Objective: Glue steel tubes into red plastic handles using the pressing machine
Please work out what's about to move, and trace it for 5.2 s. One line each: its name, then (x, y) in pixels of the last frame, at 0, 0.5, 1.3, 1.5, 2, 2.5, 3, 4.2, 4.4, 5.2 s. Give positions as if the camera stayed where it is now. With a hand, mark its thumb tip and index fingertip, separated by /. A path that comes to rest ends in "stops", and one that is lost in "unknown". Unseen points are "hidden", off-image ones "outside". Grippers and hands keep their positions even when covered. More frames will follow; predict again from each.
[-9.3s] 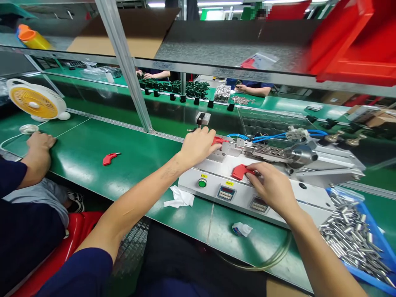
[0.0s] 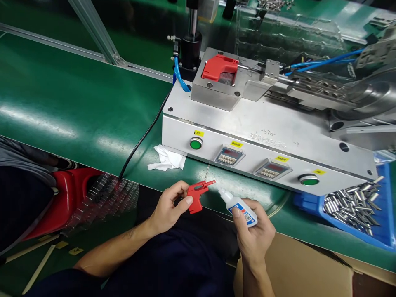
red plastic handle: (218, 68) (218, 68) (218, 68) (218, 68) (218, 68) (218, 68) (218, 68) (228, 62) (294, 18) (272, 131)
red plastic handle: (197, 196) (197, 195) (185, 188) (185, 183) (189, 186) (191, 185) (197, 180) (200, 181) (197, 178) (240, 66)
short steel tube: hidden hidden hidden hidden hidden outside (297, 27) hidden hidden hidden
left hand: (193, 194)/(189, 200) (193, 194)/(189, 200) (185, 186)/(182, 185) (186, 183)/(181, 181) (190, 188)/(185, 184) (190, 187)/(187, 183) (193, 181)/(192, 183) (195, 183)/(194, 185) (190, 175)/(190, 178) (231, 63)/(224, 73)
right hand: (233, 202)/(232, 206) (233, 202)/(232, 207) (238, 209)/(243, 205) (242, 218)/(250, 205) (346, 201)/(349, 204) outside (292, 59)/(280, 61) (245, 55)/(236, 61) (292, 41)/(276, 50) (281, 127)/(270, 120)

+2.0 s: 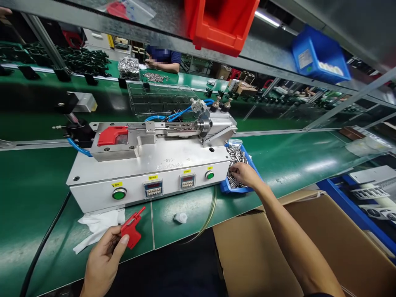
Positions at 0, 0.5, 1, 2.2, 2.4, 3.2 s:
red plastic handle: (111, 135) (111, 135) (111, 135) (109, 126) (119, 111) (156, 157)
red plastic handle: (131, 229) (135, 227) (139, 217) (141, 217) (134, 216) (121, 125)
short steel tube: hidden (232, 162) (124, 114) hidden hidden hidden
left hand: (128, 231)/(128, 230) (130, 230)/(131, 227) (132, 221)/(136, 224) (135, 222)/(138, 225) (122, 218)/(129, 221) (113, 125)/(115, 129)
right hand: (231, 170)/(231, 171) (233, 163)/(234, 158) (145, 118)/(140, 120) (123, 117)/(118, 122) (134, 115)/(129, 119) (166, 151)/(160, 148)

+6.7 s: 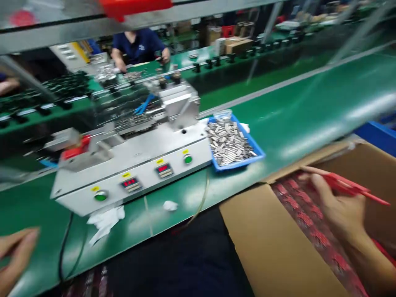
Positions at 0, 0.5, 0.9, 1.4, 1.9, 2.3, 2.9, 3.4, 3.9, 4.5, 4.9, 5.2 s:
red plastic handle: (346, 186) (135, 246) (123, 219) (128, 219) (130, 218) (129, 218) (129, 218) (131, 222) (135, 221) (134, 217) (135, 216) (135, 210)
white glue bottle: (170, 206) (170, 206) (166, 200) (160, 204) (160, 204) (157, 204) (154, 205) (159, 196) stops
short steel tube: hidden hidden hidden hidden hidden hidden hidden hidden hidden (213, 134) (186, 124) (106, 120)
right hand: (305, 171)/(292, 168) (127, 260)/(110, 228) (155, 204)/(154, 197) (144, 207)/(148, 206) (145, 206)/(150, 208) (145, 206)/(151, 209) (144, 207)/(151, 209) (155, 199)/(155, 192) (194, 168)/(192, 167) (210, 132)/(215, 135) (178, 119)/(193, 119) (113, 118)/(115, 116)

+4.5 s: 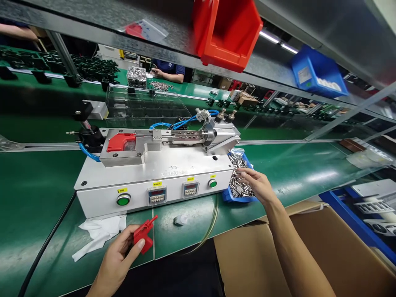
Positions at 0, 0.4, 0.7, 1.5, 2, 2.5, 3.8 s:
red plastic handle: (120, 142) (120, 142) (120, 142) (121, 136) (164, 147) (176, 157) (180, 156)
red plastic handle: (144, 235) (144, 234) (148, 227) (148, 224) (102, 141) (126, 133) (119, 134)
short steel tube: (140, 135) (140, 135) (140, 135) hidden hidden (192, 156) (193, 157)
short steel tube: (238, 172) (237, 164) (173, 137) hidden hidden (144, 132) (144, 132)
left hand: (144, 235)/(145, 230) (145, 235)/(148, 228) (148, 229)/(150, 224) (146, 226)/(146, 212) (94, 147)/(104, 125) (129, 137)/(124, 139) (119, 202)/(120, 205)
right hand: (240, 171)/(236, 171) (240, 161)/(239, 160) (180, 138)/(178, 135) (131, 130)/(127, 133) (169, 146)/(168, 145) (182, 158)/(181, 155) (204, 180)/(209, 177)

